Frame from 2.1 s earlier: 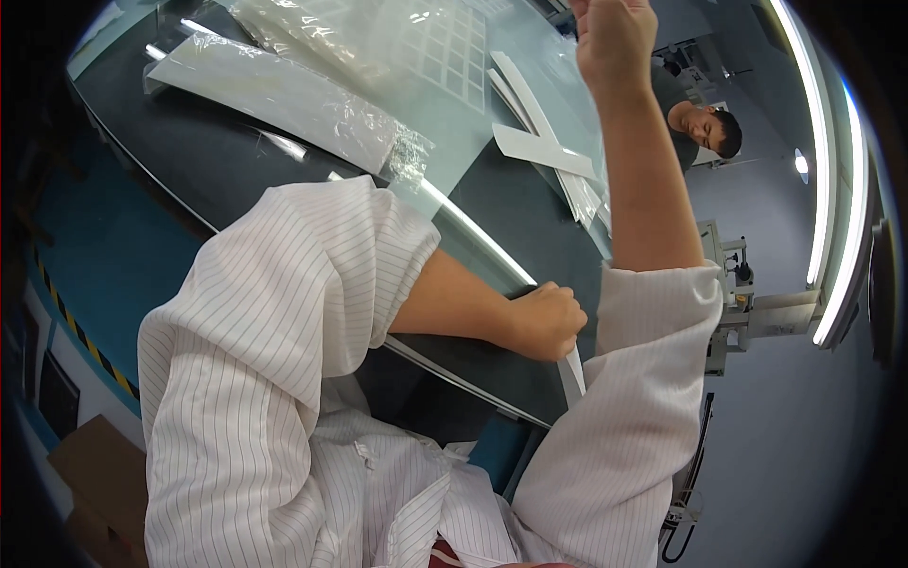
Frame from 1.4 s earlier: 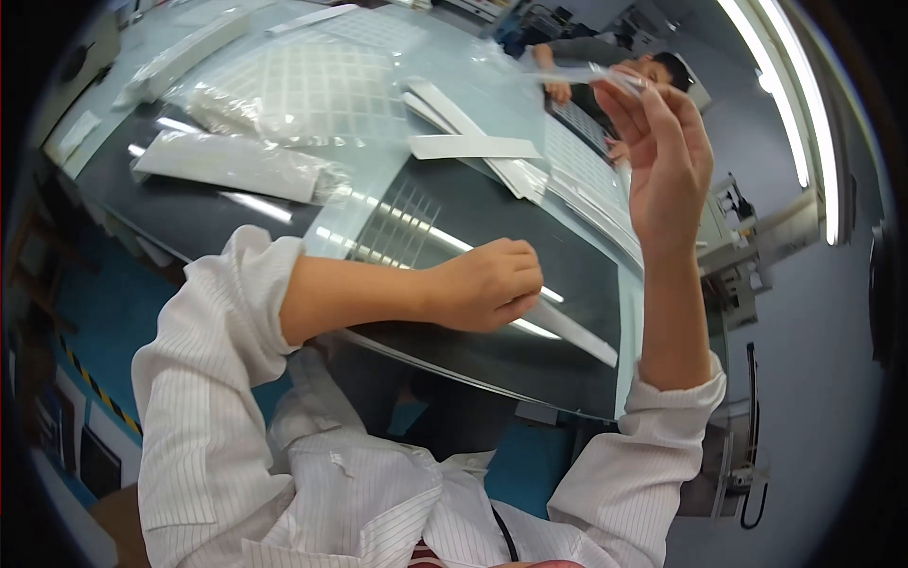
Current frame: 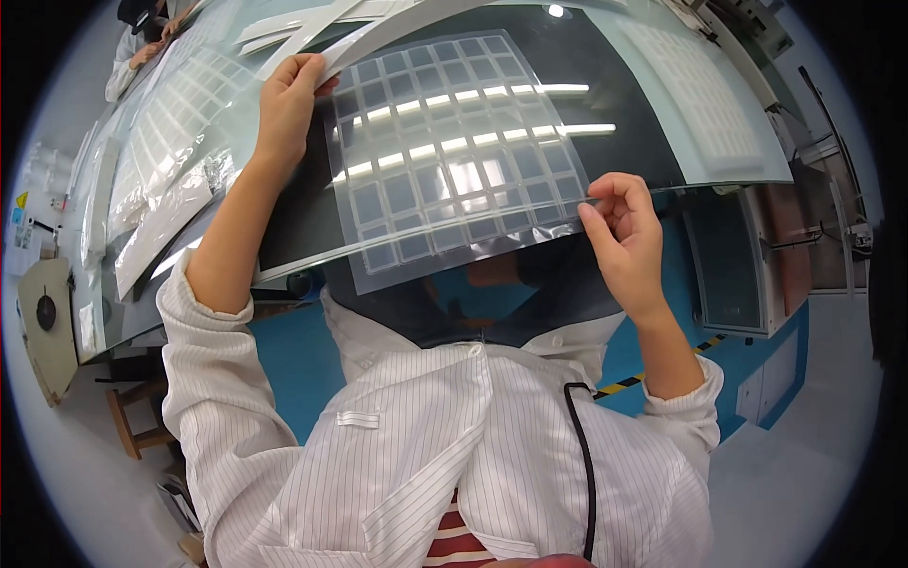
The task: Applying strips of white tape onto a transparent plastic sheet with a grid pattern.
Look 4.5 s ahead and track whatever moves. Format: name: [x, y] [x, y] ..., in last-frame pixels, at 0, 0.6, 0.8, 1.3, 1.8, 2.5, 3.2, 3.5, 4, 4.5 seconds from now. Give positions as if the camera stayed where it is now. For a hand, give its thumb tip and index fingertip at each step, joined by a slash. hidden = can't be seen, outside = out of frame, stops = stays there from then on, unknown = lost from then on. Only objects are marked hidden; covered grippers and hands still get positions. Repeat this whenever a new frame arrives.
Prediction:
white tape backing strip: [397, 24] [485, 66] [489, 53] [473, 57] [480, 61] [467, 61] [463, 66] [466, 66] [469, 70] [471, 84]
left hand: [318, 56]/[330, 60] [384, 67]/[379, 65] [378, 58]/[374, 57] [382, 72]/[378, 67] [383, 76]/[372, 78] [390, 78]/[377, 77] [390, 83]/[388, 89] [393, 85]/[387, 93] [397, 90]/[393, 94] [400, 100]/[399, 95]
right hand: [586, 205]/[595, 189] [448, 48]/[435, 31] [403, 46]/[396, 36] [415, 67]/[405, 56] [423, 65]/[411, 57] [428, 65]/[418, 57] [421, 72]/[413, 63] [422, 72]/[416, 63] [448, 26]/[445, 30] [431, 34]/[436, 40]

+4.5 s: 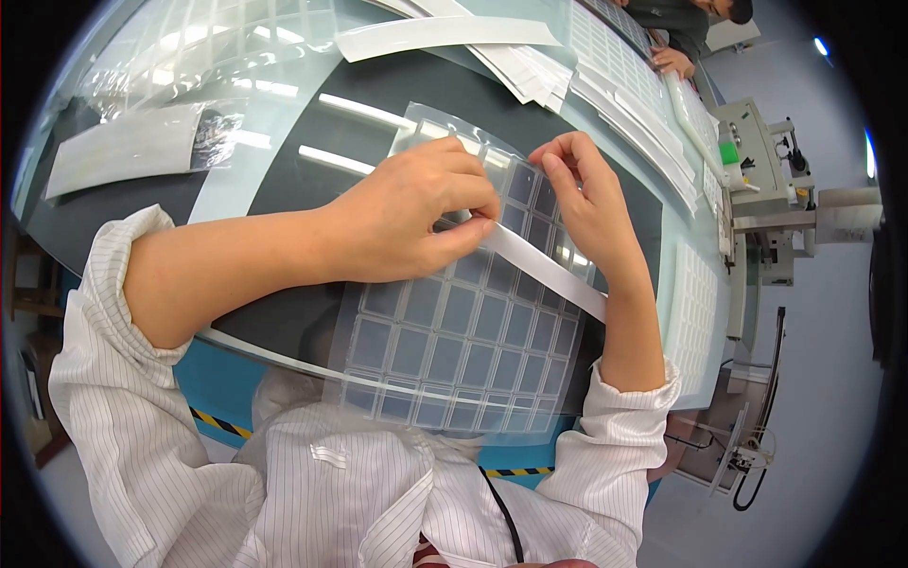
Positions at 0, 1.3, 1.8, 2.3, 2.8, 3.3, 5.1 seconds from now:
white tape backing strip: [556, 278] [567, 259] [567, 261] [565, 259] [562, 257] [561, 258] [559, 296]
left hand: [477, 227]/[480, 221] [494, 214]/[506, 209] [494, 213]/[503, 211] [496, 214]/[507, 209] [504, 215]/[504, 210] [494, 213]/[505, 208] [482, 256]/[492, 255]
right hand: [547, 155]/[544, 161] [537, 170]/[539, 178] [538, 171]/[540, 177] [532, 176]/[542, 178] [532, 172]/[544, 176] [538, 171]/[538, 177] [534, 214]/[538, 219]

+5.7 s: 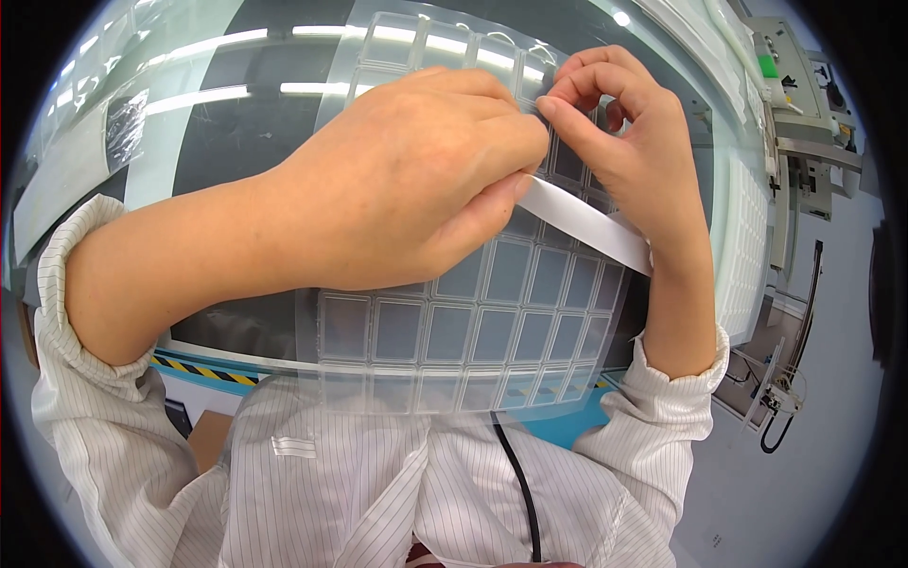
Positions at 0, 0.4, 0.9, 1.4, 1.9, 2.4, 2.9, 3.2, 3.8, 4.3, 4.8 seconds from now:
white tape backing strip: [603, 231] [606, 230] [604, 232] [602, 235] [627, 194] [595, 151] [590, 169] [586, 166] [584, 167] [582, 170] [580, 176]
right hand: [551, 111]/[559, 109] [557, 103]/[555, 105] [551, 106]/[560, 102] [544, 107]/[548, 96] [561, 130]/[552, 100] [560, 84]/[565, 72] [528, 39]/[537, 50] [522, 37]/[532, 47] [513, 44]/[529, 44] [516, 28]/[519, 41] [505, 34]/[520, 22]

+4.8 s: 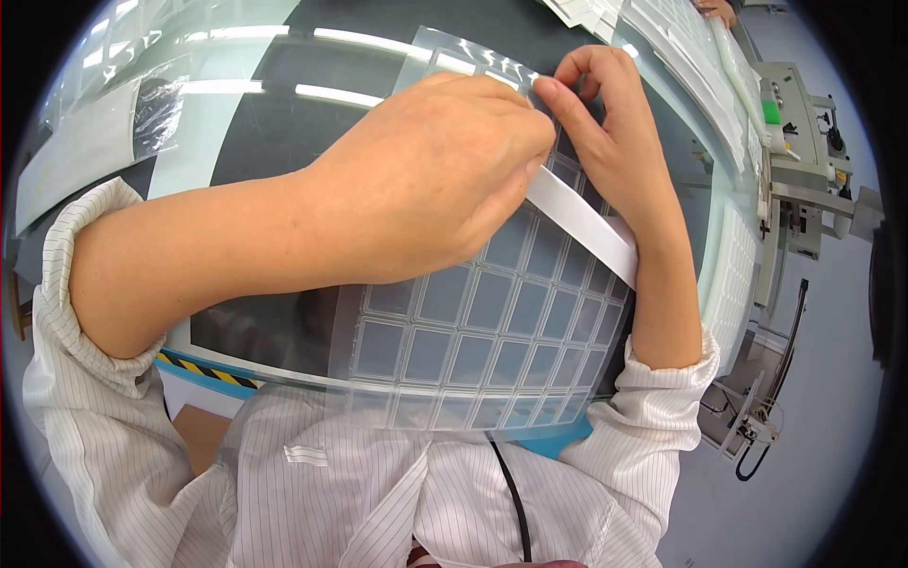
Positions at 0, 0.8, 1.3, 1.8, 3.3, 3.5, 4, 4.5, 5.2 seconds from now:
white tape backing strip: [600, 236] [617, 208] [610, 221] [592, 266] [572, 273] [569, 275] [568, 277] [609, 204] [630, 151]
left hand: [508, 162]/[538, 142] [520, 146]/[534, 142] [505, 188]/[519, 169] [468, 223]/[511, 218] [452, 230]/[497, 221] [453, 232]/[495, 221] [478, 229]/[485, 223] [488, 75]/[520, 52] [541, 236]/[546, 205]
right hand: [545, 87]/[559, 75] [549, 129]/[558, 106] [542, 156]/[544, 135] [574, 122]/[569, 120] [542, 138]/[551, 138] [546, 141]/[544, 141] [531, 127]/[543, 109] [635, 190]/[611, 187] [707, 114]/[674, 90]

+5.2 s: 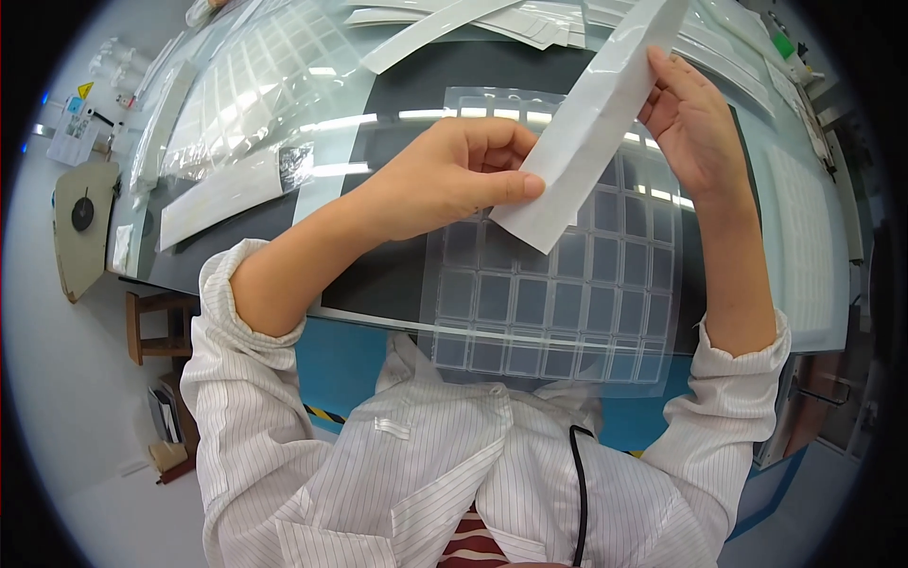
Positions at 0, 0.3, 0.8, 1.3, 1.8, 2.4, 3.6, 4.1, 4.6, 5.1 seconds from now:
white tape backing strip: [603, 106] [565, 64] [507, 103] [504, 117] [467, 144] [471, 142] [503, 183] [494, 184] stops
left hand: [540, 182]/[552, 169] [429, 76]/[443, 72] [583, 101]/[602, 63] [576, 116]/[579, 91] [574, 128]/[563, 117] [562, 123]/[557, 118] [590, 206]/[600, 188] [587, 198]/[601, 177] [575, 201]/[587, 177] [594, 185]/[598, 170]
right hand: [659, 50]/[629, 48] [677, 62]/[655, 61] [613, 90]/[580, 96] [602, 117]/[599, 96] [612, 125]/[609, 120] [623, 133]/[623, 127] [619, 159]/[628, 163] [615, 157]/[626, 155] [614, 153]/[620, 159] [611, 147]/[616, 144]

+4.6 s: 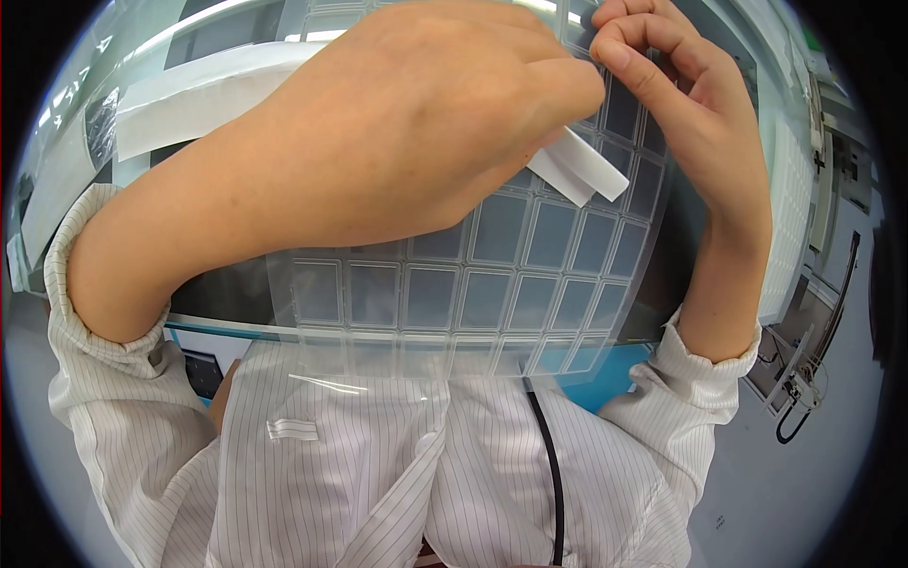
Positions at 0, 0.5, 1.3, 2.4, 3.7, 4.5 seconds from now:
white tape backing strip: [357, 88] [361, 82] [392, 47] [429, 33] [374, 21] [381, 91]
transparent plastic grid sheet: [471, 162] [471, 162] [503, 154] [542, 148] [542, 148] [461, 150]
left hand: [513, 127]/[544, 87] [554, 103]/[570, 81] [580, 69]/[586, 54] [604, 80]/[595, 61] [606, 40]/[603, 22] [558, 136]/[575, 123]
right hand: [595, 51]/[601, 61] [590, 39]/[599, 38] [662, 17]/[655, 24] [637, 18]/[647, 26] [660, 22]/[647, 22] [632, 64]/[639, 71]

